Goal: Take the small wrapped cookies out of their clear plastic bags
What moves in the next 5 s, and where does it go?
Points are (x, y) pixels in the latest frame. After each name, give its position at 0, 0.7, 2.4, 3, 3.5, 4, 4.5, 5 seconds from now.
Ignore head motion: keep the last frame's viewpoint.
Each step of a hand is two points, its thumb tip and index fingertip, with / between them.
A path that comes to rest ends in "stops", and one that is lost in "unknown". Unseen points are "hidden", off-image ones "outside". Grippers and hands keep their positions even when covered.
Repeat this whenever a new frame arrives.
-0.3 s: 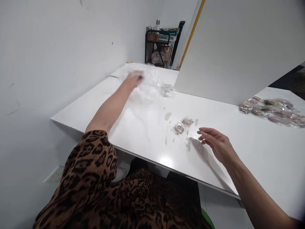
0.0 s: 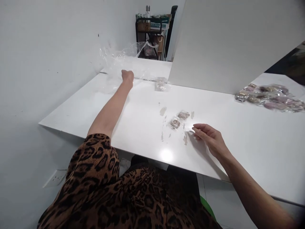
clear plastic bag: (132, 79) (124, 75) stops
clear plastic bag: (162, 84) (162, 84) (162, 84) (162, 84) (162, 84) (166, 87) (179, 109) (179, 109)
right hand: (194, 129)/(192, 127) (181, 118)/(186, 108) (282, 86)/(273, 87) (195, 107)/(195, 107) (179, 110)/(179, 110) (181, 106)/(181, 108) (193, 103)/(195, 105) (198, 105)/(201, 101)

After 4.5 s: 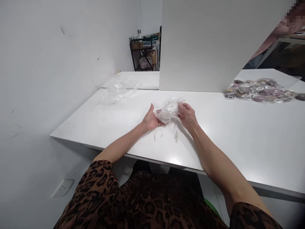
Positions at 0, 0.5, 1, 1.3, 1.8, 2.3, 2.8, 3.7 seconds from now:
clear plastic bag: (168, 111) (168, 110) (152, 119) (164, 128) (160, 133) (157, 133) (166, 125) (180, 94)
round brownish wrapped cookie: hidden hidden hidden hidden hidden (159, 107) (161, 124) (161, 124)
left hand: (154, 103)/(165, 110) (155, 108)/(159, 108) (141, 102)/(146, 100) (153, 101)/(157, 102) (148, 103)/(153, 105) (146, 96)/(152, 99) (153, 74)/(164, 74) (179, 6)/outside
right hand: (177, 104)/(181, 105) (181, 105)/(183, 101) (168, 124)/(163, 131) (167, 112)/(168, 108) (199, 98)/(195, 102) (188, 101)/(188, 101) (179, 102)/(180, 106) (200, 99)/(187, 90)

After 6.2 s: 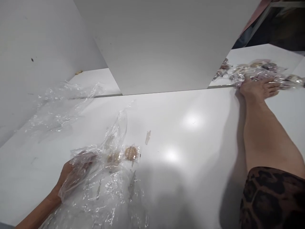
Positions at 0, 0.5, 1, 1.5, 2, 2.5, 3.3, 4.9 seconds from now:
clear plastic bag: (100, 181) (103, 189) (116, 173) (107, 162) (83, 159) (86, 160) (82, 164) (40, 115)
round golden wrapped cookie: (132, 153) (132, 153) (132, 153) (139, 166) (107, 171) (120, 172) hidden hidden
pile of wrapped cookies: (257, 73) (254, 79) (249, 92) stops
left hand: (92, 161)/(92, 158) (94, 159)/(95, 156) (69, 147)/(84, 150) (40, 146)/(50, 141) (17, 159)/(12, 153) (26, 154)/(10, 159) (29, 154)/(12, 160) (82, 100)/(71, 96)

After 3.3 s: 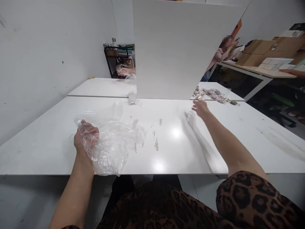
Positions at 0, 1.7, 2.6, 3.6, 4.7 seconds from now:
clear plastic bag: (110, 141) (84, 100) stops
clear plastic bag: (132, 98) (132, 98) (142, 118) (149, 120) (140, 126)
left hand: (82, 124)/(80, 122) (115, 95)/(105, 92) (136, 113)/(136, 115) (136, 111)/(141, 116) (132, 116)/(140, 116)
right hand: (187, 102)/(191, 102) (138, 131)/(138, 130) (151, 120)/(151, 119) (161, 110)/(163, 112) (139, 143)/(138, 146)

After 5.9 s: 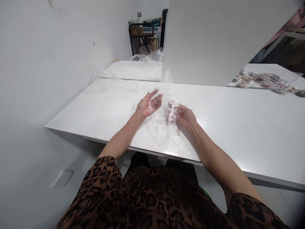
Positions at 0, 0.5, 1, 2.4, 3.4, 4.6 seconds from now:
clear plastic bag: (165, 116) (164, 115) (163, 116) (147, 103) (161, 102) (175, 94)
round golden wrapped cookie: (172, 105) (172, 103) (173, 100) hidden (172, 119) (172, 119)
round purple wrapped cookie: (173, 116) (172, 115) (172, 116) hidden (176, 135) (176, 135)
left hand: (150, 90)/(158, 90) (169, 106)/(169, 106) (165, 101)/(171, 102) (127, 84)/(131, 74) (142, 86)/(144, 86) (149, 92)/(148, 80)
right hand: (176, 108)/(178, 104) (179, 103)/(179, 103) (177, 101)/(176, 102) (160, 108)/(160, 102) (181, 90)/(185, 88) (175, 102)/(178, 100)

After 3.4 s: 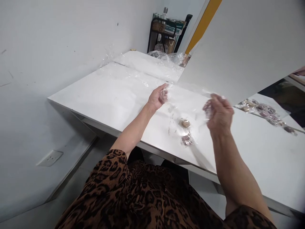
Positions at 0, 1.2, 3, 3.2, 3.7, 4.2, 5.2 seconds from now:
clear plastic bag: (186, 105) (199, 101) (210, 82) (211, 93) (200, 63) (174, 62) (154, 60)
folded clear bag of cookies: hidden hidden hidden hidden hidden (190, 78) (193, 87)
left hand: (167, 83)/(168, 84) (172, 91)/(173, 80) (189, 68)/(190, 73) (196, 89)/(188, 87) (177, 81)/(172, 65) unknown
right hand: (209, 98)/(212, 98) (195, 108)/(197, 107) (202, 106)/(190, 102) (207, 106)/(195, 103) (204, 106)/(200, 101) (203, 106)/(200, 104) (198, 107)/(196, 107)

